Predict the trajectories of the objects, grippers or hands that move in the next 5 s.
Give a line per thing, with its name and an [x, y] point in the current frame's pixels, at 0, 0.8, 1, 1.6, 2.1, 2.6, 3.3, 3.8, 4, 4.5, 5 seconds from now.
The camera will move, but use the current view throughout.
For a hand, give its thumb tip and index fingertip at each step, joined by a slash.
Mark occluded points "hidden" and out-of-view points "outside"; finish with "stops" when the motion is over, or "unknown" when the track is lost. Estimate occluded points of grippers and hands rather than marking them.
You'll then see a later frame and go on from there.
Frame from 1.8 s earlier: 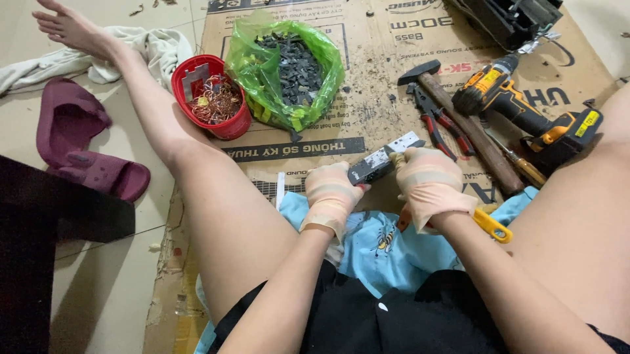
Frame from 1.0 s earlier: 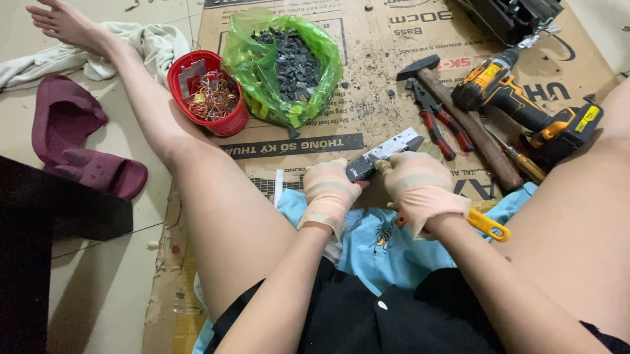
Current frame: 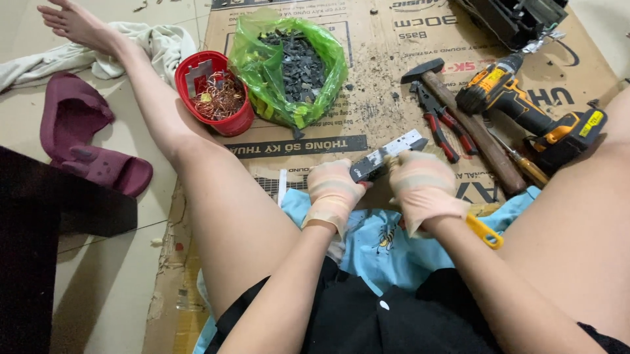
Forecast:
yellow-handled knife: [441, 200] [443, 200] [438, 196] [402, 190] [417, 175] [417, 176] [416, 178] [426, 204] [403, 195] [406, 181] [403, 192]
left hand: [362, 182]/[351, 173] [364, 183]/[351, 176] [364, 185]/[351, 176] [361, 185]/[349, 176] [371, 186]/[349, 165] [389, 161]/[365, 153] [361, 152]/[355, 166] [356, 148]/[353, 147] [343, 139]/[344, 142] [388, 111]/[364, 115] [341, 90]/[300, 71]
right hand: [400, 180]/[401, 173] [392, 163]/[393, 176] [385, 174]/[388, 176] [376, 164]/[382, 184] [405, 152]/[403, 164] [410, 152]/[405, 165] [405, 150]/[402, 166] [381, 168]/[384, 180] [375, 168]/[376, 183] [389, 146]/[386, 147] [375, 154]/[376, 156]

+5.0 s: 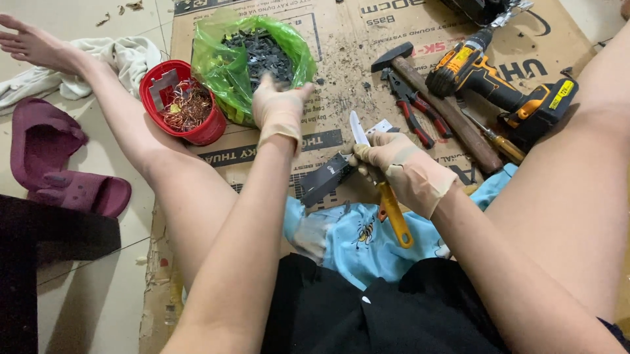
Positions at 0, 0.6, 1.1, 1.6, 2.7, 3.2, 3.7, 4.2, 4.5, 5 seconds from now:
yellow-handled knife: [382, 182] [397, 198] [383, 179] [381, 190] [390, 178] [417, 181] [413, 178] [408, 173] [399, 183] [405, 186]
left hand: [312, 84]/[269, 69] [321, 129]/[306, 129] [313, 147]/[312, 161] stops
right hand: [349, 146]/[352, 148] [355, 155]/[363, 176] [360, 156]/[368, 176] [355, 171]/[357, 181] [360, 154]/[368, 169] [364, 152]/[373, 168] [367, 157]/[372, 168] [354, 150]/[368, 170] [342, 156]/[358, 174] [344, 191]/[364, 170]

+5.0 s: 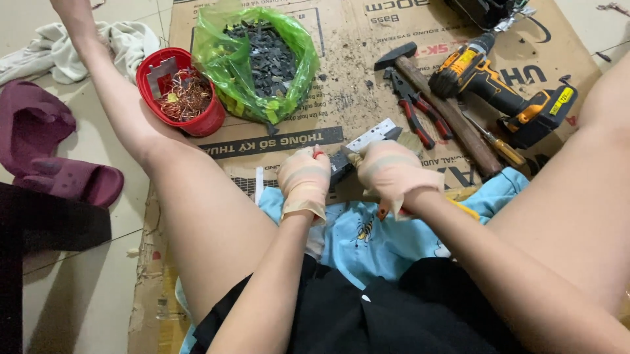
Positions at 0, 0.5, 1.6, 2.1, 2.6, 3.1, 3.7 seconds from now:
yellow-handled knife: [409, 184] [406, 184] [471, 155] [466, 152] [466, 152] hidden hidden
paintbrush with orange-brown handle: [395, 186] [395, 186] [410, 163] [395, 110] [383, 117] [398, 114] [417, 85]
left hand: [317, 144]/[317, 153] [314, 144]/[313, 154] [319, 107]/[253, 70] [351, 185]/[314, 128] [344, 176]/[319, 143] [344, 177]/[319, 147] [345, 175]/[322, 151]
right hand: [347, 187]/[367, 167] [343, 171]/[360, 167] [405, 172]/[406, 168] [369, 93]/[379, 84] [359, 114]/[358, 107] [386, 100]/[388, 95] [414, 88]/[414, 85]

